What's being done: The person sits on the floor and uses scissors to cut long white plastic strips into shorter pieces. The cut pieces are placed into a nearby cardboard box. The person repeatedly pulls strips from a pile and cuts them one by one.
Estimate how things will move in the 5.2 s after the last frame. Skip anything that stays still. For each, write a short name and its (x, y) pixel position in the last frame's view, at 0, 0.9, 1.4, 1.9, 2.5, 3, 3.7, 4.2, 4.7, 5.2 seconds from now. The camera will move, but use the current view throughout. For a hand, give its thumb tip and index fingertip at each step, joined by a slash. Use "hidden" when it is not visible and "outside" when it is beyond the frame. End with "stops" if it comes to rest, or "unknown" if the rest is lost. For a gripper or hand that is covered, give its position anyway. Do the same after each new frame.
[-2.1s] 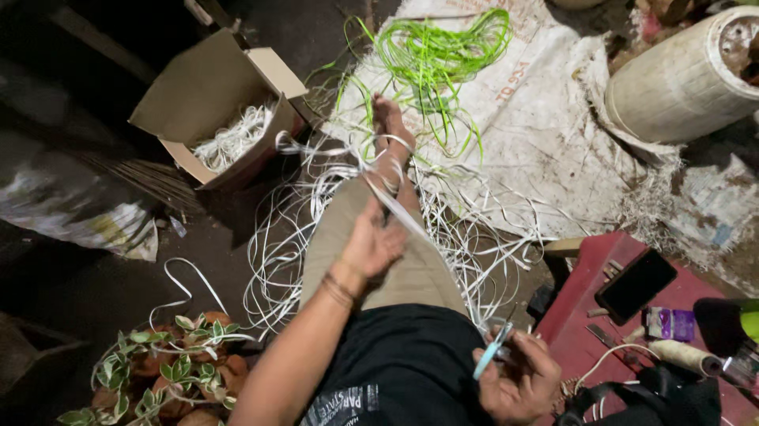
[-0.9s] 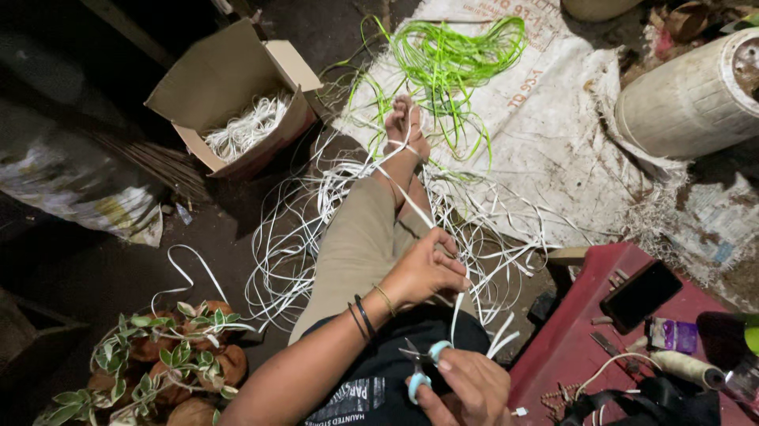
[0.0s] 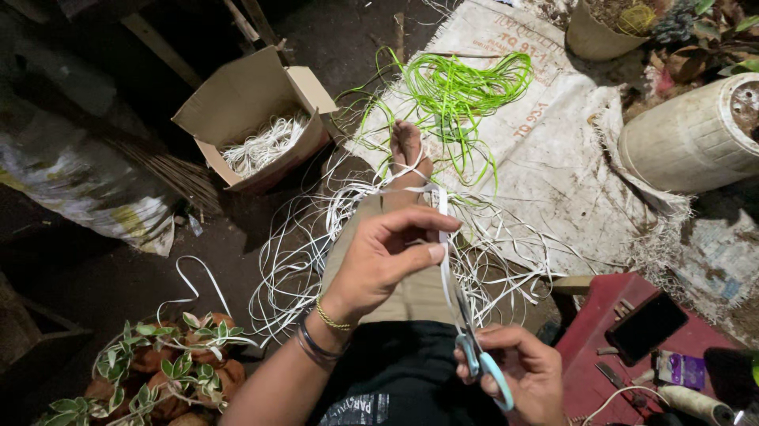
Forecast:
light blue scissors: (474, 349) (465, 351) (461, 349) (463, 353) (463, 352) (461, 357) stops
long white plastic strip: (444, 237) (434, 246) (440, 256) (431, 250) (429, 253) (426, 253) (434, 265) (435, 270) stops
left hand: (443, 256)/(454, 223) (440, 266)/(444, 231) (444, 273)/(448, 239) (435, 267)/(437, 236) (436, 274)/(435, 242) (428, 267)/(429, 238) (440, 283)/(441, 253) (439, 313)/(442, 255) (440, 326)/(446, 245) (445, 331)/(446, 246)
right hand: (485, 377)/(482, 343) (474, 374)/(469, 343) (469, 371)/(466, 339) (471, 377)/(465, 345) (470, 374)/(466, 343) (471, 379)/(466, 350) (464, 373)/(463, 341) (454, 374)/(460, 338) stops

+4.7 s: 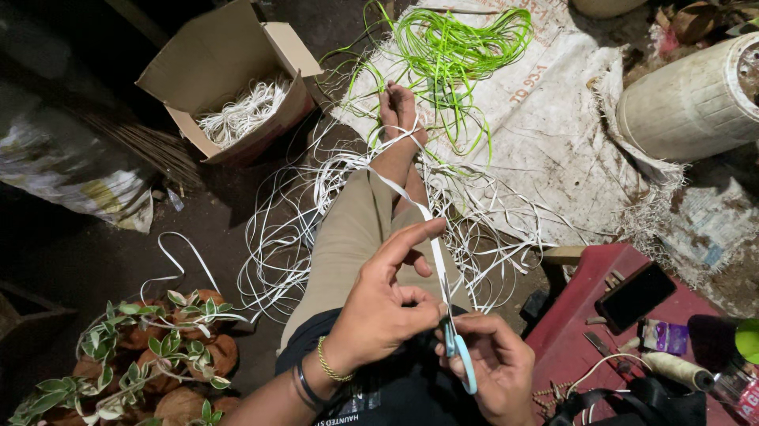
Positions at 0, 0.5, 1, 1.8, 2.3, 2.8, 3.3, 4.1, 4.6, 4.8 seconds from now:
left hand: (440, 312)/(446, 228) (445, 317)/(447, 228) (444, 318)/(444, 228) (433, 303)/(441, 238) (445, 320)/(458, 241) (440, 310)/(451, 240) (435, 304)/(452, 243) (447, 315)/(460, 243) (439, 291)/(449, 245) (443, 313)/(452, 236)

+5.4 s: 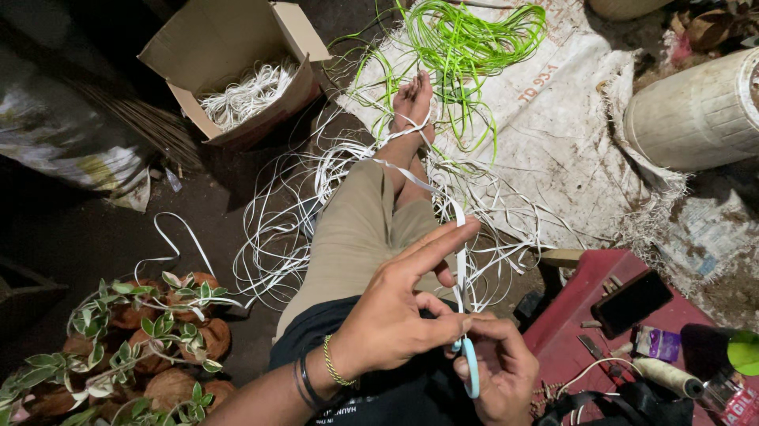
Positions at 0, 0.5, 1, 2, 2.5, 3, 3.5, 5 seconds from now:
long white plastic strip: (461, 251) (459, 251) (450, 253) (461, 257) (453, 258) (458, 259) (455, 258) (447, 257)
left hand: (456, 323)/(477, 227) (462, 325)/(475, 228) (444, 293)/(463, 232) (452, 315)/(476, 237) (445, 293)/(463, 241) (453, 315)/(470, 245) (453, 315)/(466, 243) (446, 294)/(459, 243)

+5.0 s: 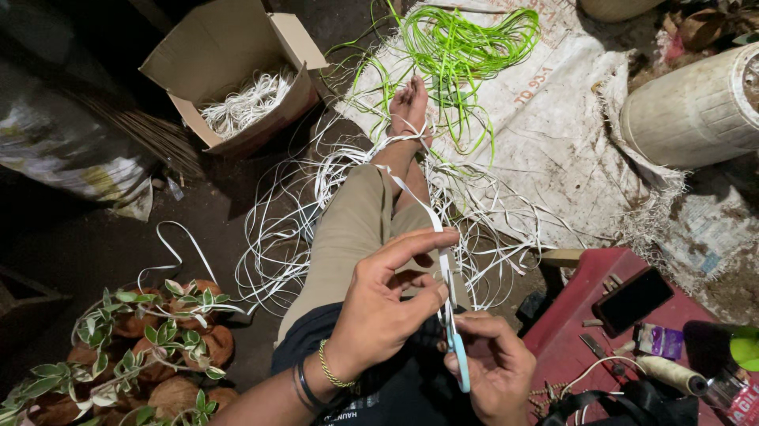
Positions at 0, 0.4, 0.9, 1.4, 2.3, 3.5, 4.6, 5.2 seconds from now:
long white plastic strip: (444, 256) (448, 254) (449, 256) (443, 255) (447, 246) (453, 239) (441, 244) (459, 250)
left hand: (443, 292)/(455, 241) (437, 303)/(461, 242) (444, 306)/(461, 239) (440, 299)/(455, 241) (446, 296)/(458, 229) (445, 298)/(464, 217) (441, 285)/(454, 226) (456, 305)/(469, 228)
right hand: (454, 355)/(458, 323) (455, 354)/(461, 320) (455, 355)/(461, 324) (454, 352)/(462, 327) (459, 349)/(461, 316) (455, 343)/(463, 303) (457, 348)/(458, 319) (461, 356)/(467, 319)

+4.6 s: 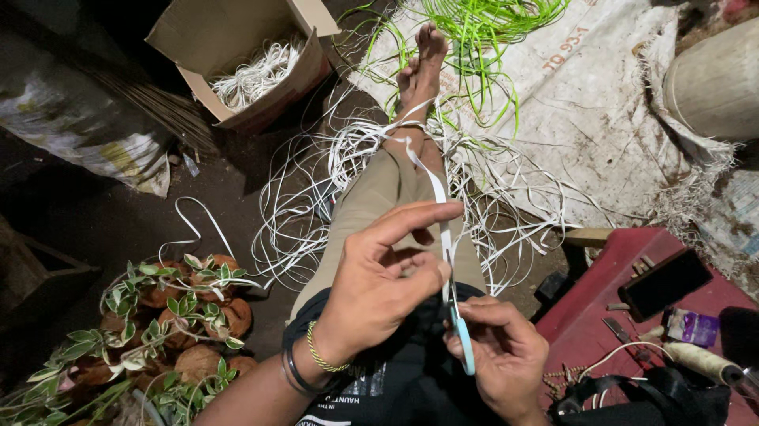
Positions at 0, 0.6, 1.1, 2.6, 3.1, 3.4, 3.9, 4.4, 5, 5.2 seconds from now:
light blue scissors: (458, 322) (470, 325) (464, 323) (460, 319) (474, 325) (472, 322) (463, 318) (470, 315) (467, 311) (465, 309)
long white plastic strip: (445, 231) (463, 237) (452, 236) (446, 234) (461, 236) (463, 236) (452, 234) (458, 232) (454, 230) (451, 232)
left hand: (444, 273)/(459, 212) (458, 296)/(474, 214) (452, 280)/(466, 214) (444, 261)/(457, 216) (450, 291)/(474, 214) (455, 291)/(478, 212) (452, 269)/(466, 215) (449, 290)/(473, 213) (452, 291)/(470, 211) (448, 286)/(465, 213)

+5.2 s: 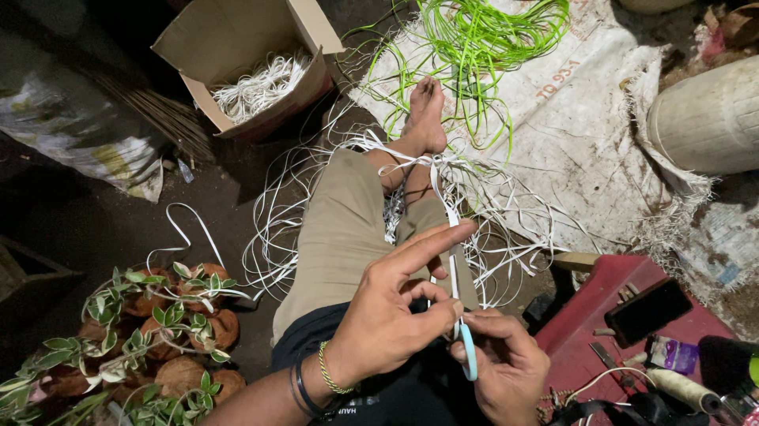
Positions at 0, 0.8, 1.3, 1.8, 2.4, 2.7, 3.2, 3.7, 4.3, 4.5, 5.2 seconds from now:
light blue scissors: (463, 327) (470, 330) (464, 325) (466, 332) (476, 335) (475, 332) (471, 330) (463, 330) (476, 332) (475, 329) (465, 326)
long white plastic strip: (454, 251) (463, 247) (456, 246) (458, 242) (473, 247) (472, 246) (468, 245) (453, 244) (474, 252) (474, 250) (459, 249)
left hand: (449, 304)/(468, 233) (453, 303)/(476, 226) (451, 299)/(470, 226) (448, 303)/(471, 221) (462, 318)/(490, 222) (460, 314)/(490, 221) (458, 316)/(486, 219) (448, 285)/(468, 225) (461, 305)/(491, 227) (462, 307)/(489, 225) (451, 276)/(473, 230)
right hand: (456, 347)/(468, 323) (465, 352)/(474, 312) (456, 345)/(469, 319) (460, 352)/(469, 317) (469, 356)/(479, 313) (467, 353)/(479, 316) (465, 348)/(477, 319) (458, 348)/(469, 321) (468, 351)/(479, 315) (469, 348)/(479, 313) (461, 343)/(473, 319)

